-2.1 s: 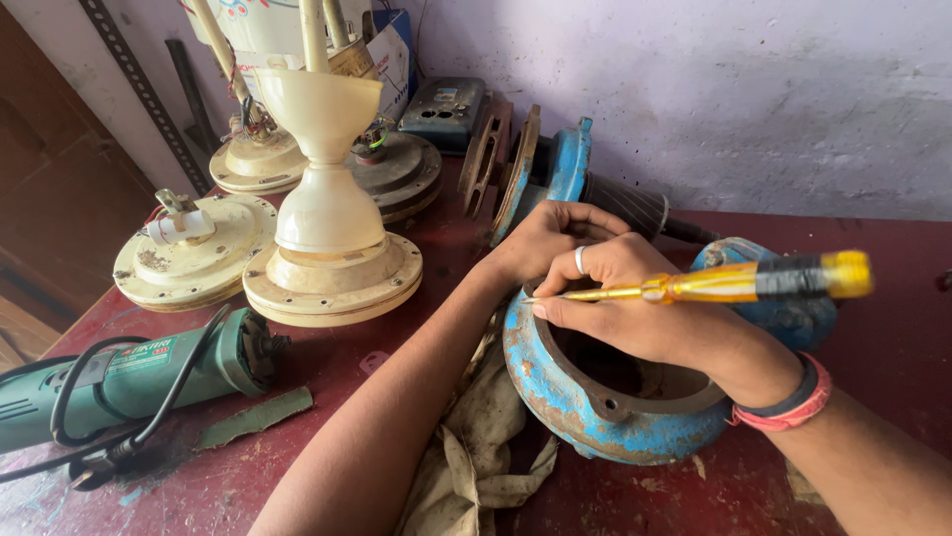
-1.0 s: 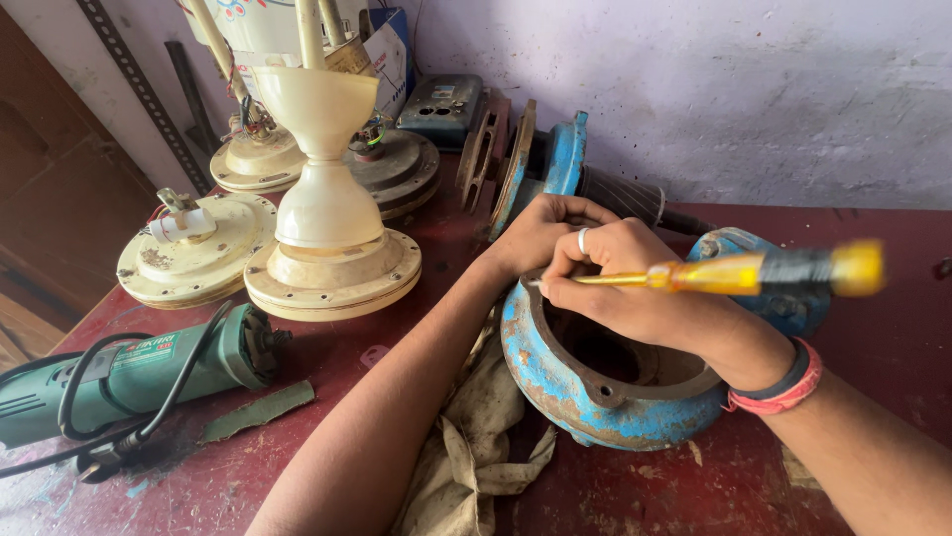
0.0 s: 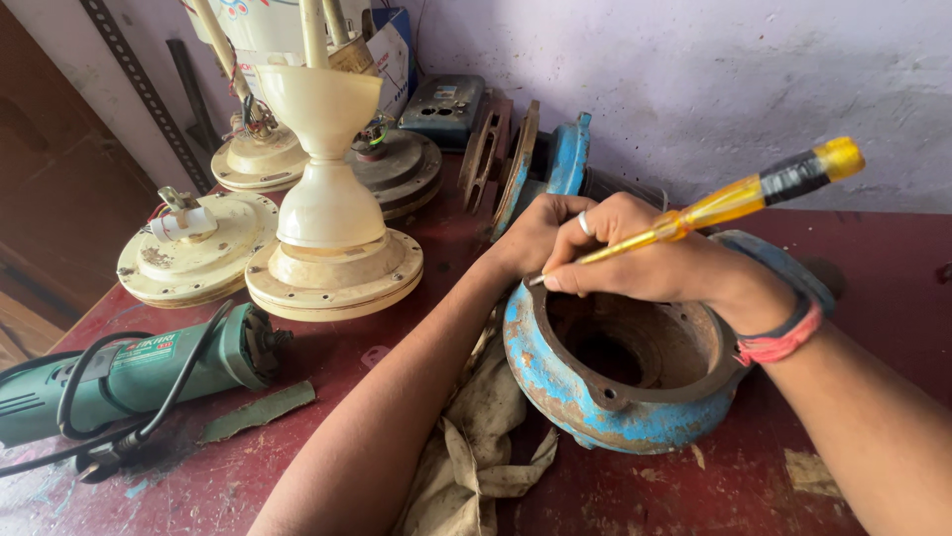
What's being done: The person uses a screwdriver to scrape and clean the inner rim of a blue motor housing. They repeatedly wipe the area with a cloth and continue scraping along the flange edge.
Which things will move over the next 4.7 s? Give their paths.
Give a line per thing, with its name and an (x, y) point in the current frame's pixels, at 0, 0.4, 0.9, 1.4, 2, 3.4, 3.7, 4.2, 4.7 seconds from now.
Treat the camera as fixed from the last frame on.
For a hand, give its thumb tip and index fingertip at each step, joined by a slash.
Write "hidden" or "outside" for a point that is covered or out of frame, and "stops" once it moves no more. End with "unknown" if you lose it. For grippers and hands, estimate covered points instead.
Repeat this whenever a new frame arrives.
yellow tester screwdriver: (707, 213) (709, 220) (706, 224) (703, 211) (701, 215) (703, 209) (701, 209) (708, 224) (771, 217)
left hand: (598, 245)/(608, 233) (596, 233)/(610, 227) (595, 231)/(607, 226) (597, 239)/(607, 227) (597, 236)/(606, 227) (543, 262)/(562, 252) (536, 292)/(554, 268) (535, 301)/(552, 269) (538, 330)/(528, 276)
right hand: (554, 286)/(556, 285) (556, 278)/(557, 278) (553, 285)/(548, 280) (556, 274)/(553, 276) (551, 274)/(551, 277) (556, 270)/(561, 275) (555, 269)/(560, 273) (558, 250)/(562, 253) (670, 204)/(659, 215)

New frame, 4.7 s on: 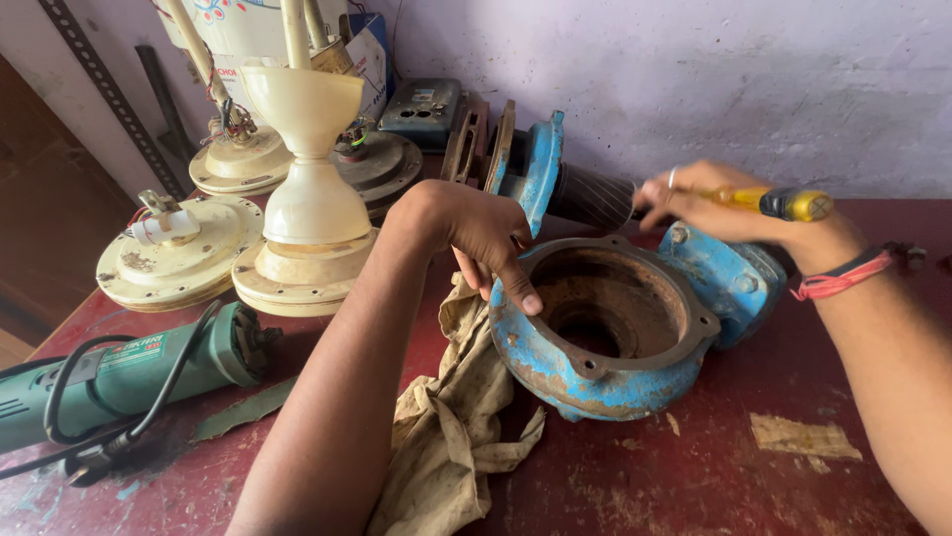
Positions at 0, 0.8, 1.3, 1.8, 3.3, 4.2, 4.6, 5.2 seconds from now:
yellow tester screwdriver: (739, 197) (855, 274) (900, 168) (826, 218) (829, 231) (820, 235) (825, 236) (828, 236)
blue pump motor housing: (622, 316) (670, 315) (685, 324) (670, 332) (664, 345) (667, 345) (664, 348) (659, 346)
left hand: (528, 310)/(514, 262) (592, 234)/(602, 206) (592, 220)/(619, 207) (587, 216)/(621, 205) (586, 210)/(626, 207) (585, 213)/(627, 206) (587, 213)/(627, 202) (597, 204)/(617, 232)
right hand: (646, 188)/(636, 200) (759, 271)/(776, 296) (754, 137)/(696, 172) (694, 182)/(664, 209) (669, 226)/(667, 222) stops

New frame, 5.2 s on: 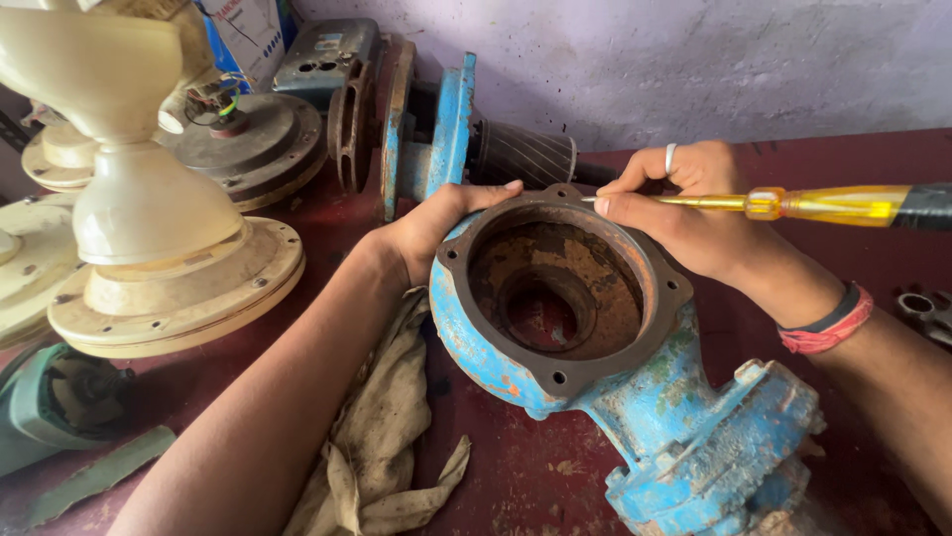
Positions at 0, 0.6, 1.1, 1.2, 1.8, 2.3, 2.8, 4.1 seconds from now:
left hand: (520, 180)/(552, 211) (544, 200)/(539, 158) (537, 222)/(569, 176) (537, 220)/(567, 175) (537, 223)/(567, 185) stops

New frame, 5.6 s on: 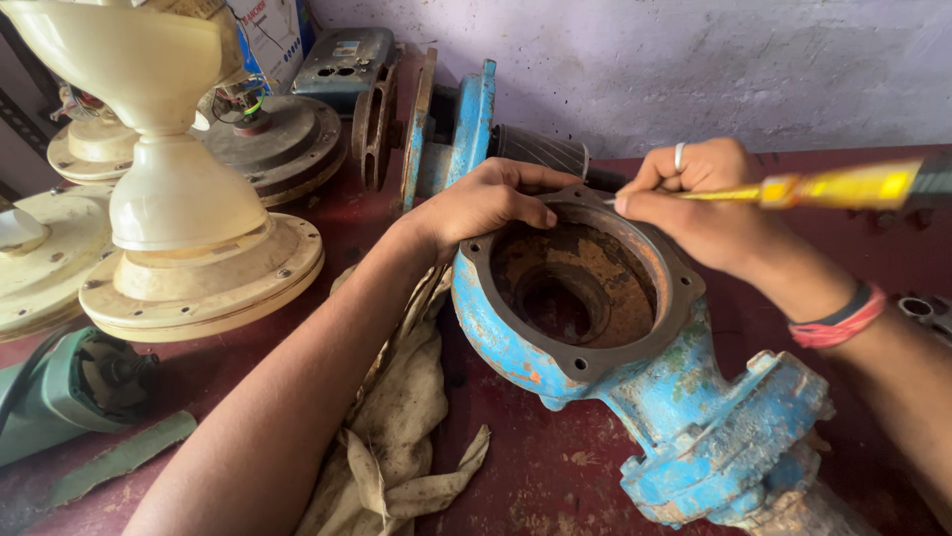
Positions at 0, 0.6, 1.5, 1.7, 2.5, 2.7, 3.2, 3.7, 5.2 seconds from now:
yellow tester screwdriver: (815, 189) (815, 163) (805, 170) (813, 161) (803, 181) (793, 196) (803, 197) (789, 118) (773, 131)
right hand: (621, 201)/(625, 207) (619, 201)/(624, 209) (617, 194)/(619, 202) (617, 198)/(621, 205) (613, 196)/(617, 205) (614, 192)/(614, 197) (613, 190)/(614, 195) (604, 186)/(611, 193) (600, 184)/(605, 186)

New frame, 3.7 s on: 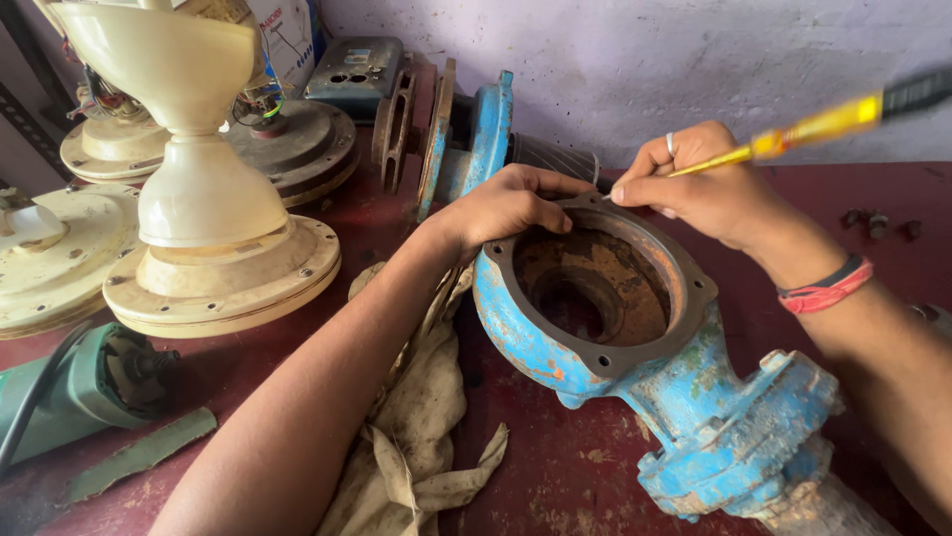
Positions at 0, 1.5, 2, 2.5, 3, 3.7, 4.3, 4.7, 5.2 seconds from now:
yellow tester screwdriver: (799, 134) (784, 145) (785, 150) (793, 135) (793, 128) (785, 132) (780, 138) (784, 132) (787, 157)
left hand: (565, 226)/(599, 197) (565, 228)/(597, 197) (565, 228)/(597, 197) (571, 228)/(602, 195) (573, 220)/(580, 202) (572, 220)/(590, 208) (572, 220)/(589, 210) (572, 221)/(591, 209) (576, 223)/(598, 195)

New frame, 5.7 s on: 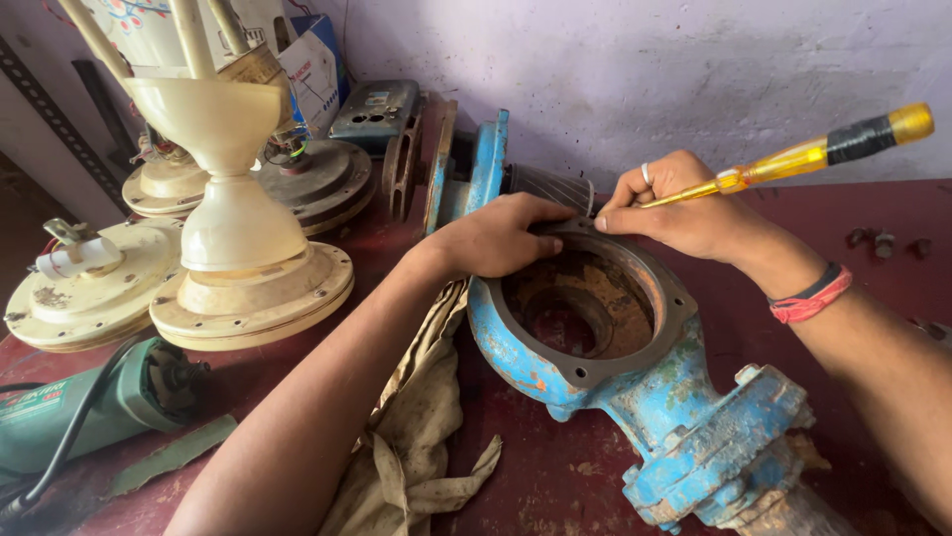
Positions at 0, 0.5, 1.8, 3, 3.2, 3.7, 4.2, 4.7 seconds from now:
yellow tester screwdriver: (760, 171) (764, 164) (864, 111) (470, 228) outside (360, 67) (535, 14) (492, 130)
dirty beige cloth rag: (415, 417) (415, 417) (415, 417) (386, 449) (322, 424) (425, 465) stops
left hand: (562, 242)/(574, 200) (553, 245)/(574, 212) (657, 256)/(706, 179) (407, 320)/(388, 292) (321, 255)/(305, 239) (423, 188)/(447, 222) (573, 145)/(592, 174) (579, 204)/(579, 198)
right hand: (603, 223)/(613, 228) (603, 222)/(613, 227) (641, 194)/(654, 211) (721, 289)/(717, 300) (712, 291)/(708, 297) (773, 224)/(724, 264) (740, 234)/(700, 276) (728, 235)/(691, 271)

